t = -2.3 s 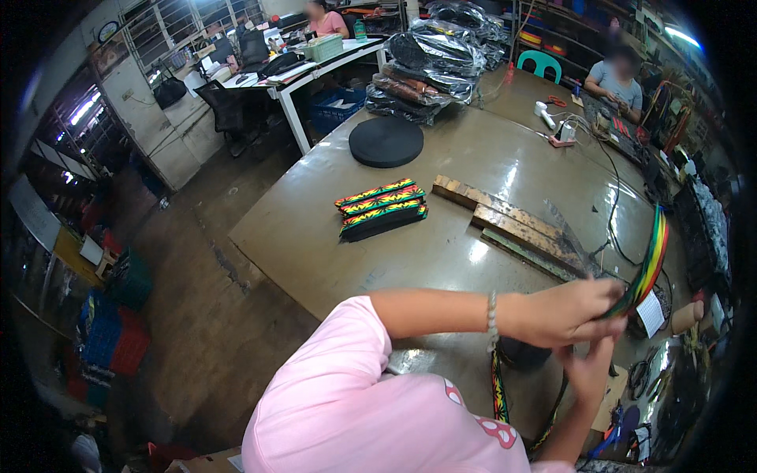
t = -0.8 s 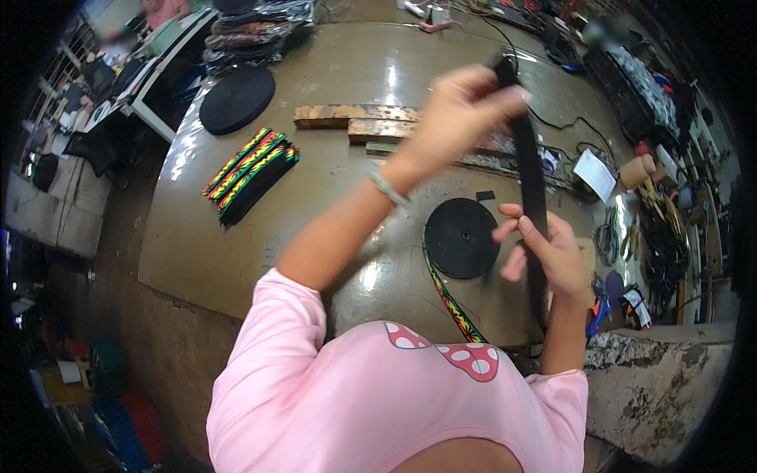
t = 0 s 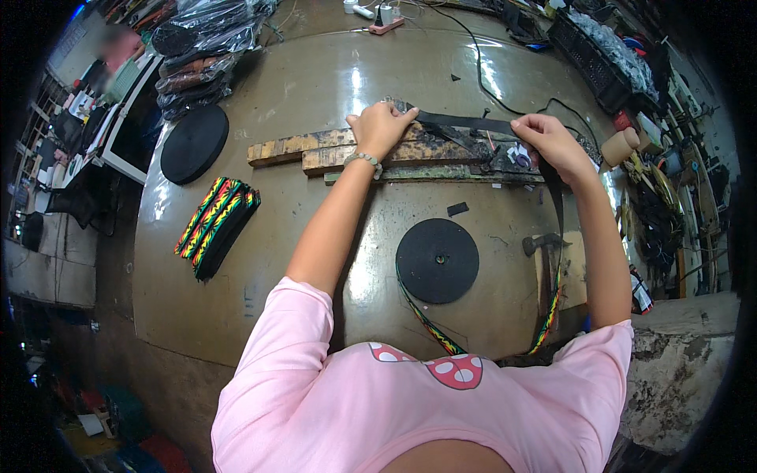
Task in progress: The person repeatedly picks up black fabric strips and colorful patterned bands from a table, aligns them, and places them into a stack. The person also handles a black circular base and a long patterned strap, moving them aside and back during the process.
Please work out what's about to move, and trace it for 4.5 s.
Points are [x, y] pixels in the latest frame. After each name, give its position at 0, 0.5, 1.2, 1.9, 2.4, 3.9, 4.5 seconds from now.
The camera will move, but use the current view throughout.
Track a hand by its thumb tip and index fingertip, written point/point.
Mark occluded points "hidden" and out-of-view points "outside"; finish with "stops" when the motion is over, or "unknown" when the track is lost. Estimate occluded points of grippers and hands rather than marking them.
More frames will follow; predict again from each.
long black strap with colorful patterned side: [479, 123] [463, 131] [430, 153] [436, 174] [435, 175] [470, 194] [415, 126]
left hand: [415, 114]/[396, 125] [410, 114]/[386, 125] [384, 97]/[377, 106] [407, 114]/[392, 120] [403, 114]/[389, 123] [413, 112]/[399, 119] [406, 111]/[402, 119]
right hand: [512, 123]/[514, 136] [502, 134]/[502, 140] [461, 188]/[464, 188] [462, 219]/[464, 220] [466, 220]/[467, 218] [582, 116]/[579, 106] [408, 127]/[421, 111]

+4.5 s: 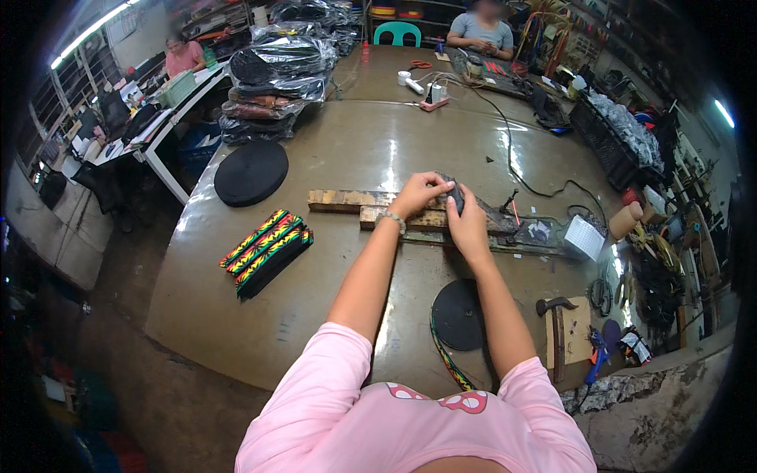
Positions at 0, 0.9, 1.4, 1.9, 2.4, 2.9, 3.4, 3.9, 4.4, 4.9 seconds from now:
long black strap with colorful patterned side: [457, 199] [477, 202] [475, 212] [473, 213] [473, 212] [474, 211] [489, 192] [502, 206] [497, 207] [493, 207]
left hand: [451, 185]/[445, 191] [449, 181]/[441, 187] [454, 193]/[441, 194] [455, 195]/[441, 194] [451, 196]/[439, 194] [451, 190]/[439, 191] [436, 162]/[431, 173] [453, 186]/[437, 193] [452, 186]/[434, 196] [452, 186]/[433, 198]
right hand: [452, 199]/[463, 186] [505, 220]/[509, 225] [499, 223]/[504, 226] [498, 221]/[501, 223] [500, 221]/[502, 223] [500, 223]/[506, 227] [536, 216]/[540, 225] [542, 223]/[538, 223] [535, 214]/[536, 220] [529, 225]/[532, 232]

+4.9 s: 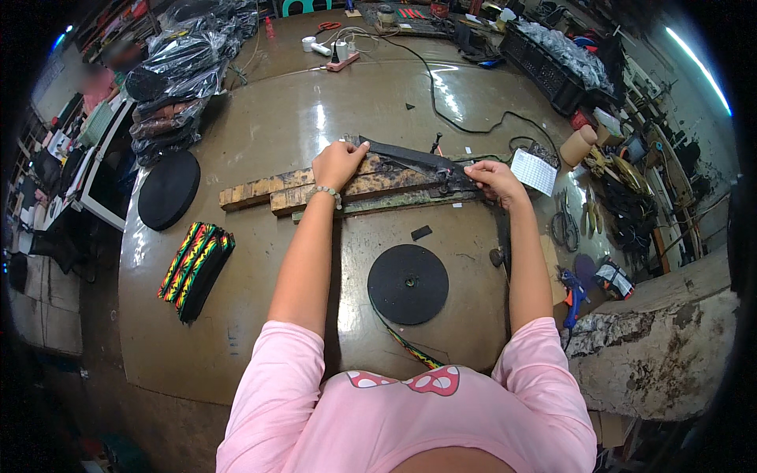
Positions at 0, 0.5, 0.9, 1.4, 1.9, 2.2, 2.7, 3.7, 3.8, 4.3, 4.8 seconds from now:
long black strap with colorful patterned side: [420, 157] [414, 158] [418, 159] [472, 101] [365, 113] [368, 138] [372, 143] [422, 153] [422, 152] [416, 159] [414, 159]
short black fabric strip: hidden hidden hidden [368, 159] [360, 185] [368, 186] [373, 186] [366, 201] stops
left hand: [368, 145]/[353, 162] [368, 146]/[353, 161] [365, 146]/[353, 160] [325, 136]/[333, 138] [337, 139]/[328, 136] [340, 144]/[337, 138] [341, 142]/[335, 136] [371, 145]/[337, 143] [371, 145]/[339, 144] unknown
right hand: [466, 169]/[471, 175] [462, 177]/[466, 182] [478, 166]/[481, 172] [488, 107]/[488, 113] [379, 113]/[383, 114] [377, 137]/[381, 137] [380, 144]/[384, 142] [459, 148]/[469, 160] [463, 151]/[470, 165] [459, 173]/[466, 183] [459, 175]/[464, 183]

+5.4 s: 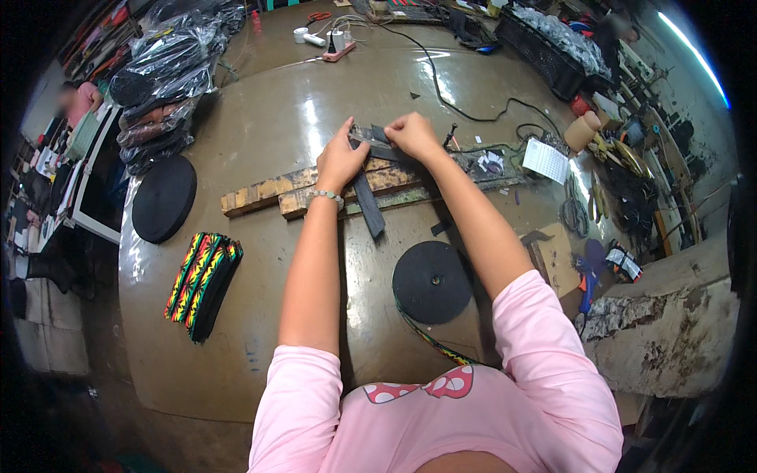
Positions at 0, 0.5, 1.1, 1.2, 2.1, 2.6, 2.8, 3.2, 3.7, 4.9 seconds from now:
long black strap with colorful patterned side: [380, 134] [400, 137] [421, 147] [421, 148] [390, 122] [391, 139] [428, 142] [420, 148] [422, 148] [417, 138]
short black fabric strip: [369, 206] [358, 205] [357, 207] [358, 206] [352, 219] [361, 216] [357, 214] [356, 214] [357, 216] [363, 215]
short black fabric strip: [383, 151] [406, 159] [411, 159] [411, 160] [399, 160] [401, 164] [408, 167] [406, 166] [407, 167] [406, 172]
left hand: [366, 144]/[348, 120] [379, 138]/[348, 121] [377, 138]/[347, 122] [377, 138]/[345, 120] [374, 144]/[356, 118] [380, 138]/[348, 120] stops
right hand: [383, 132]/[388, 132] [419, 132]/[432, 130] [470, 164]/[476, 176] [470, 165]/[475, 177] [405, 122]/[410, 121] [402, 133]/[412, 129] [474, 140]/[484, 149] [474, 163]/[479, 175] [475, 163]/[478, 175] [450, 138]/[465, 142]

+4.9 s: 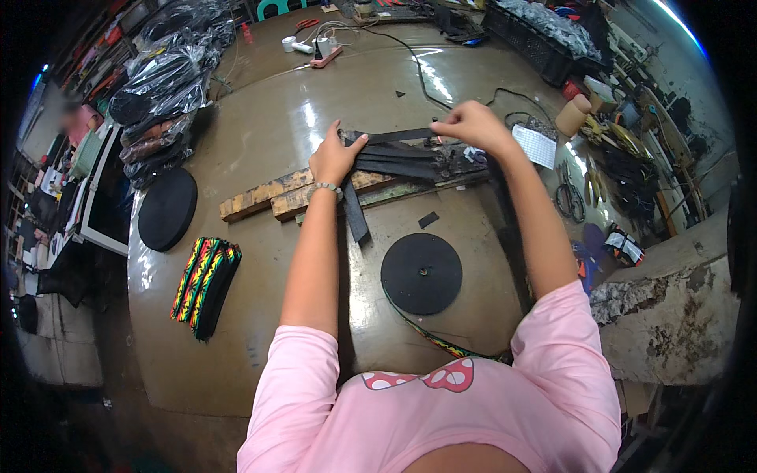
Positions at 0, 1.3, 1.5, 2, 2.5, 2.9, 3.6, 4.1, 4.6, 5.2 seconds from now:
long black strap with colorful patterned side: [402, 135] [468, 141] [380, 117] [376, 136] [407, 143] [407, 144] [461, 149] [452, 183] [417, 272] [401, 268]
short black fabric strip: [356, 213] [360, 210] [358, 213] [353, 212] [348, 213] [347, 213] [331, 207] [365, 225] stops
short black fabric strip: [395, 169] [399, 169] [392, 179] [392, 179] [388, 183] [388, 183] [374, 181] stops
short black fabric strip: [397, 160] [399, 162] [395, 169] [396, 168] [390, 170] [390, 170] [378, 169] stops
short black fabric strip: [400, 151] [402, 154] [396, 161] [399, 159] [395, 161] [395, 162] [382, 162] hidden hidden hidden
short black fabric strip: hidden [403, 144] [396, 153] [403, 151] [400, 154] [399, 155] [386, 155] hidden hidden hidden
short black fabric strip: hidden hidden hidden hidden hidden hidden [392, 143] [390, 150] [384, 166] [384, 166]
left hand: [367, 138]/[334, 123] [366, 139]/[337, 120] [362, 145]/[342, 121] [367, 138]/[335, 123] [363, 138]/[332, 121] [364, 139]/[331, 123] [355, 137]/[329, 119] [405, 154]/[394, 129] [404, 256]/[413, 256] [416, 274]/[420, 272]
right hand: [433, 132]/[450, 134] [467, 137]/[478, 143] [393, 115]/[400, 114] [391, 130]/[405, 126] [457, 151]/[467, 163] [458, 153]/[467, 165] [466, 146]/[475, 147] [433, 122]/[424, 122] [566, 183]/[575, 187] [520, 152]/[520, 144]

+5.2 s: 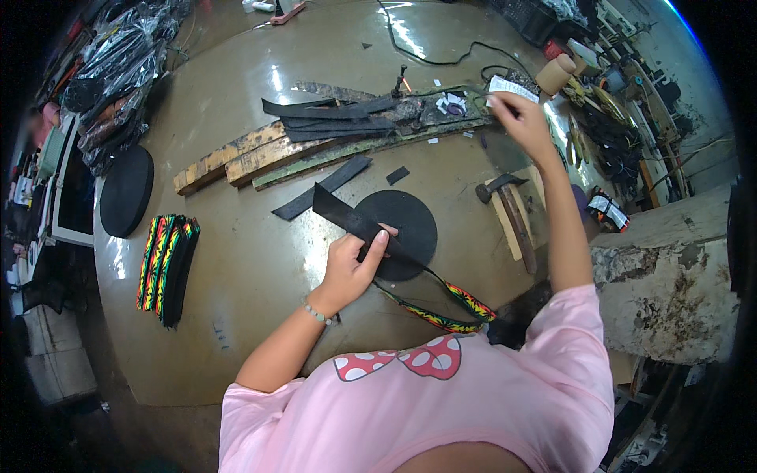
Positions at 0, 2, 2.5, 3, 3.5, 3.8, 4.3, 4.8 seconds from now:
long black strap with colorful patterned side: [369, 231] [370, 234] [368, 233] [369, 232] [358, 221] [375, 194] [479, 196] [454, 217]
left hand: [385, 236]/[391, 234] [386, 242]/[392, 237] [387, 242]/[391, 237] [388, 243]/[391, 238] [379, 228]/[378, 214] [377, 186]/[377, 173] [306, 105]/[314, 90] [319, 79]/[316, 68]
right hand: [499, 104]/[499, 97] [444, 121]/[449, 118] [482, 97]/[482, 95] [440, 98]/[433, 92] [541, 110]/[541, 100] [539, 119]/[540, 114] [472, 164]/[459, 155] [445, 186]/[433, 182]

